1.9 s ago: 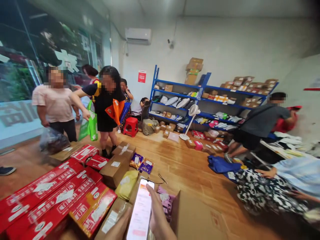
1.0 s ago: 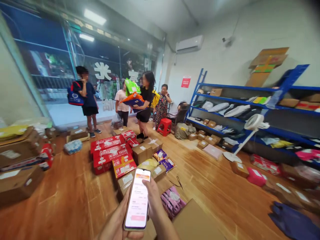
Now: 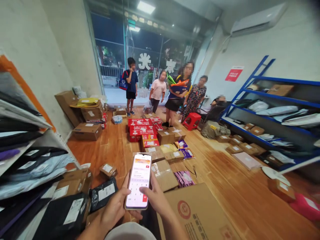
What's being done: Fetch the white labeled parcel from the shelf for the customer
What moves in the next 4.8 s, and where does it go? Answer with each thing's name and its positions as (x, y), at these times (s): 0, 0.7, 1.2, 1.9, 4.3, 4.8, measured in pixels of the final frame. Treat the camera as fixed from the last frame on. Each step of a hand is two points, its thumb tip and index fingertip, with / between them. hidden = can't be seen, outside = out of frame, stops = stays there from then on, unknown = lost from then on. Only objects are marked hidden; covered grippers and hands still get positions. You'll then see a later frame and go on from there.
smartphone with lit screen: (139, 181) (131, 213) (147, 204) (146, 193) hidden hidden
left hand: (131, 187)/(129, 170) (118, 230)/(122, 191) (137, 213)/(137, 183) (137, 202)/(132, 179) unknown
right hand: (141, 187)/(142, 167) (125, 236)/(135, 191) (164, 191)/(152, 193) (156, 183)/(148, 188) unknown

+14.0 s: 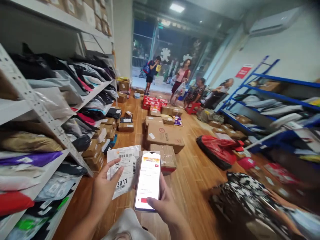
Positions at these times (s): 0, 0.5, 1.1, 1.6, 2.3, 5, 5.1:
smartphone with lit screen: (149, 181) (152, 179) (197, 169) (246, 152) (242, 124) hidden (205, 89)
white parcel labeled 3017: (124, 171) (135, 161) (180, 152) (227, 142) (230, 120) (191, 81) (190, 80)
left hand: (122, 166)/(119, 159) (135, 157)/(134, 152) (182, 149)/(175, 146) (229, 138)/(219, 140) (231, 119)/(224, 119) (191, 81)/(190, 81) (190, 81)/(190, 80)
right hand: (148, 200)/(151, 166) (147, 190)/(158, 168) (198, 174)/(197, 163) (251, 156)/(242, 149) (244, 125)/(240, 124) unknown

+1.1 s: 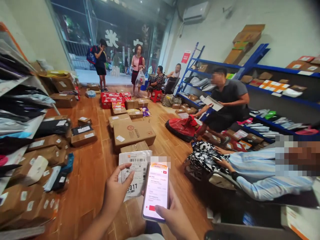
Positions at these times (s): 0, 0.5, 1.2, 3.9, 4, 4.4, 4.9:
smartphone with lit screen: (156, 191) (199, 138) (191, 108) hidden (160, 77) (158, 75) (156, 72)
white parcel labeled 3017: (134, 174) (183, 132) (182, 106) (146, 71) (145, 70) hidden hidden
left hand: (134, 170)/(129, 165) (184, 128)/(176, 132) (183, 104)/(178, 106) (146, 71)/(145, 71) (145, 70)/(144, 70) unknown
right hand: (155, 208)/(158, 177) (203, 141)/(195, 134) (193, 108)/(190, 108) unknown

